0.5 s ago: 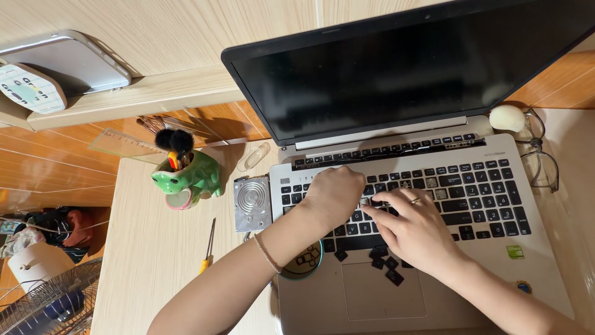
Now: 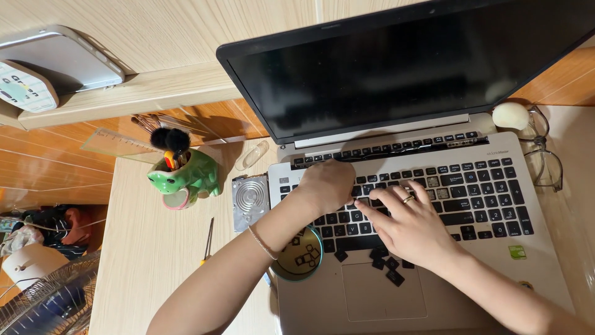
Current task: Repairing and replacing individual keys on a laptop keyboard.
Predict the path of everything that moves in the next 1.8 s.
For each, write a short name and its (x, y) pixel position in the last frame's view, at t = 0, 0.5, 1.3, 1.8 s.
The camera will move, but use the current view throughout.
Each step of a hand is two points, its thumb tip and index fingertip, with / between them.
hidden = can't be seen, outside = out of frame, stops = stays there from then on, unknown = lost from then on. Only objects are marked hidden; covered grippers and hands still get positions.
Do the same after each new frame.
left hand: (350, 201)/(340, 193) (347, 207)/(339, 201) (324, 294)/(298, 223) (319, 275)/(292, 210)
right hand: (375, 224)/(359, 205) (371, 219)/(362, 206) (359, 233)/(352, 209) (358, 216)/(356, 206)

